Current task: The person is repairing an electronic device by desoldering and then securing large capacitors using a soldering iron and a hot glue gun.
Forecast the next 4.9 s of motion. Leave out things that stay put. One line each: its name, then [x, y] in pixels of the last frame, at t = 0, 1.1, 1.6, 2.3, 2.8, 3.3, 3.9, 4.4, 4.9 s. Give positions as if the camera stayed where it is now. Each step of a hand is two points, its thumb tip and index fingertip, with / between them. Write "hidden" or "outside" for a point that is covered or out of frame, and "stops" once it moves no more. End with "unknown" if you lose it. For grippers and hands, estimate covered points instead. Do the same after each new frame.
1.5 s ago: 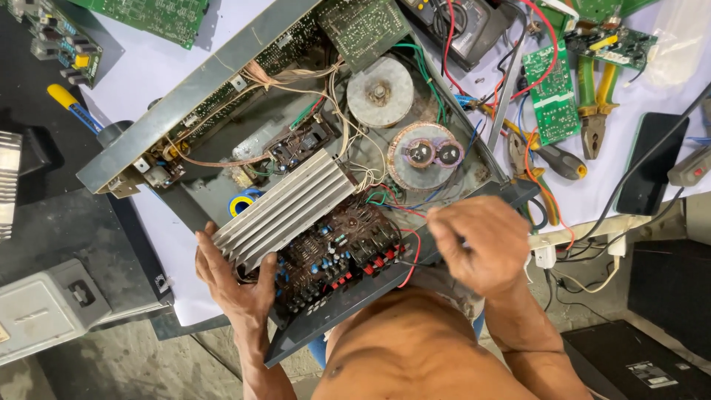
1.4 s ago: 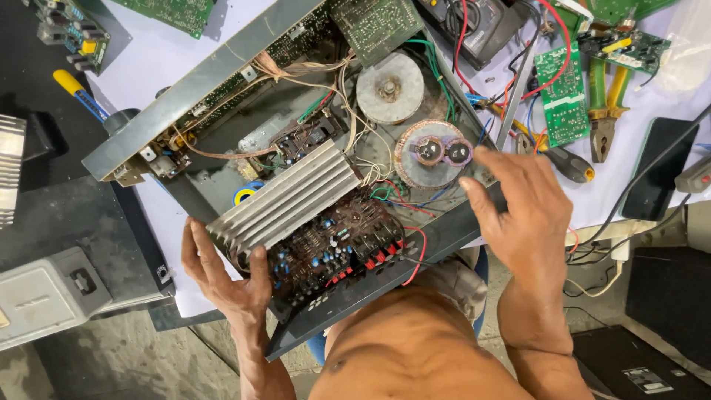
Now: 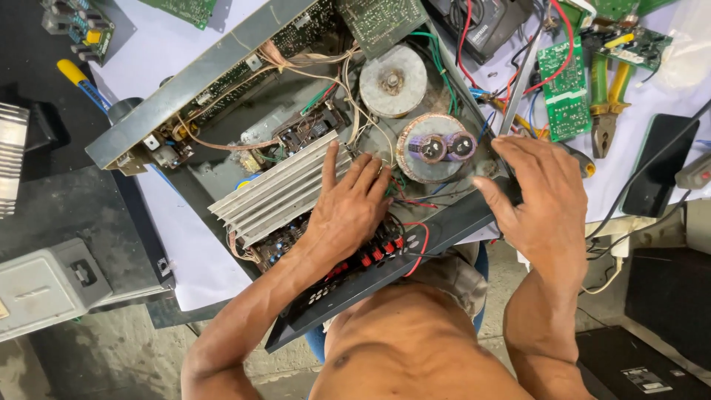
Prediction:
brown circuit board with finned aluminium heatsink: [291, 202] [292, 213] [292, 213] [292, 213] [292, 213] [285, 216] [332, 196] [301, 222] [272, 240]
blue solder wire spool with yellow label: [251, 180] [251, 180] [251, 180] [251, 180] [251, 180] [251, 180] [251, 180] [224, 195] outside
left hand: [390, 196]/[387, 170] [403, 265]/[417, 243] [171, 263]/[161, 247] [221, 261]/[216, 248] [201, 261]/[194, 243] [200, 274]/[195, 257] [231, 245]/[226, 232] [227, 203]/[209, 175] outside
right hand: [474, 177]/[494, 145] [552, 163]/[552, 154] [538, 143]/[538, 140] [452, 209]/[450, 195] [287, 216]/[244, 173] [317, 220]/[266, 175] [363, 198]/[310, 120] [328, 215]/[279, 161] [291, 207]/[249, 190]

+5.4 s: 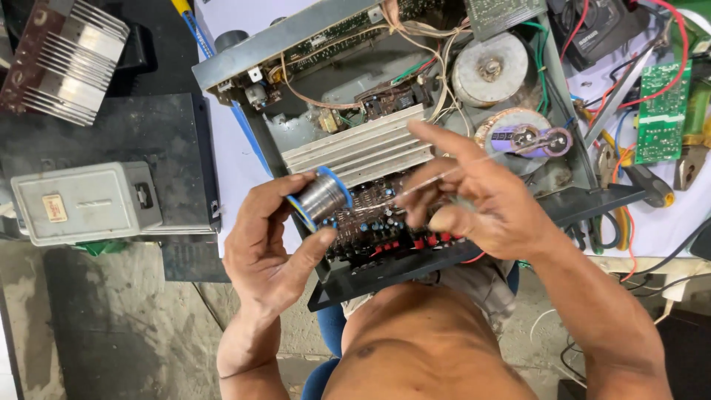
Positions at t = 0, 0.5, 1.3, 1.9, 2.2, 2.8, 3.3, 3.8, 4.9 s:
blue solder wire spool with yellow label: [320, 199] [353, 109] [366, 83] [373, 68] stops
orange-handled soldering iron: hidden hidden hidden hidden hidden [583, 182] [620, 185] [653, 208] [637, 206]
left hand: [326, 235]/[298, 184] [346, 80]/[350, 94] [427, 85]/[419, 60] [504, 156]/[498, 151] [498, 166]/[498, 155] [539, 191]/[539, 187] [522, 189]/[525, 180] [528, 148]/[522, 149] [536, 140]/[528, 146]
right hand: [433, 225]/[411, 137] [650, 173]/[617, 160] [550, 177]/[537, 163] outside outside [559, 223]/[582, 207] [603, 224]/[629, 201] [682, 219]/[678, 214] [661, 216]/[662, 211]

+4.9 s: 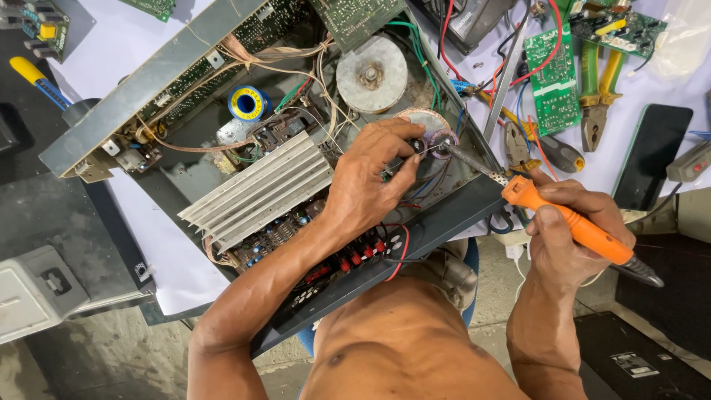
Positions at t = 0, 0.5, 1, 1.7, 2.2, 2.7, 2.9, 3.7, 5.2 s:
left hand: [416, 154]/[411, 161] [418, 154]/[413, 160] [419, 153]/[414, 158] [429, 155]/[424, 156] stops

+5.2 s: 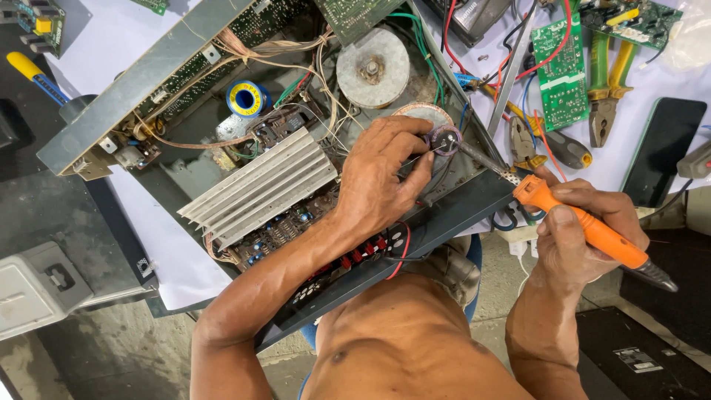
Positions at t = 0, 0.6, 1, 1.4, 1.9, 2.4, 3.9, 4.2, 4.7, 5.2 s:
orange-handled soldering iron: [540, 196] [511, 201] [508, 202] [506, 201] [505, 201] [505, 200] [495, 208] stops
left hand: [430, 152]/[424, 154] [395, 159]/[390, 164] [398, 159]/[394, 163] [400, 161]/[395, 164] [402, 158]/[397, 163] [402, 156]/[399, 162] [403, 157]/[399, 157] [404, 155]/[401, 155] stops
right hand: [563, 207]/[567, 200] [521, 219]/[533, 205] [517, 220]/[532, 203] [517, 221]/[530, 204] [513, 219]/[529, 206] [515, 218]/[529, 209] [501, 229]/[518, 210] stops

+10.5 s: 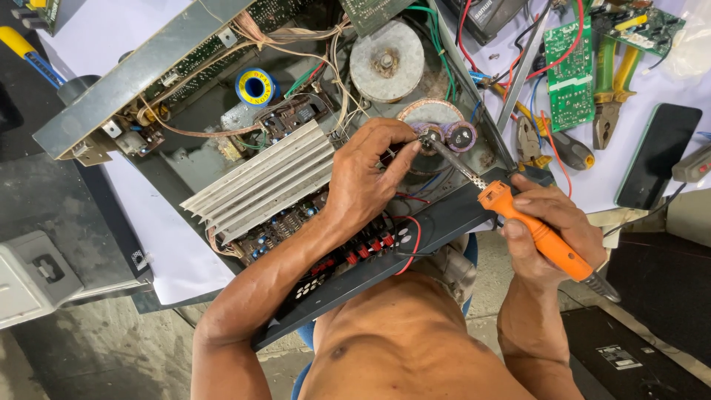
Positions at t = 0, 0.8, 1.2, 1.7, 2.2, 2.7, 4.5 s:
orange-handled soldering iron: [503, 202] [538, 191] [534, 206] [535, 210] [577, 189] [692, 180] hidden
left hand: [417, 144]/[414, 141] [393, 145]/[393, 145] [418, 158]/[418, 155] [439, 143]/[434, 136] [376, 197]/[360, 193] [363, 213]/[363, 167] [326, 265]/[329, 222]
right hand: [509, 223]/[525, 204] [543, 220]/[560, 192] [540, 224]/[551, 207] [548, 221]/[554, 210] [574, 224]/[593, 197] outside/[710, 178] unknown

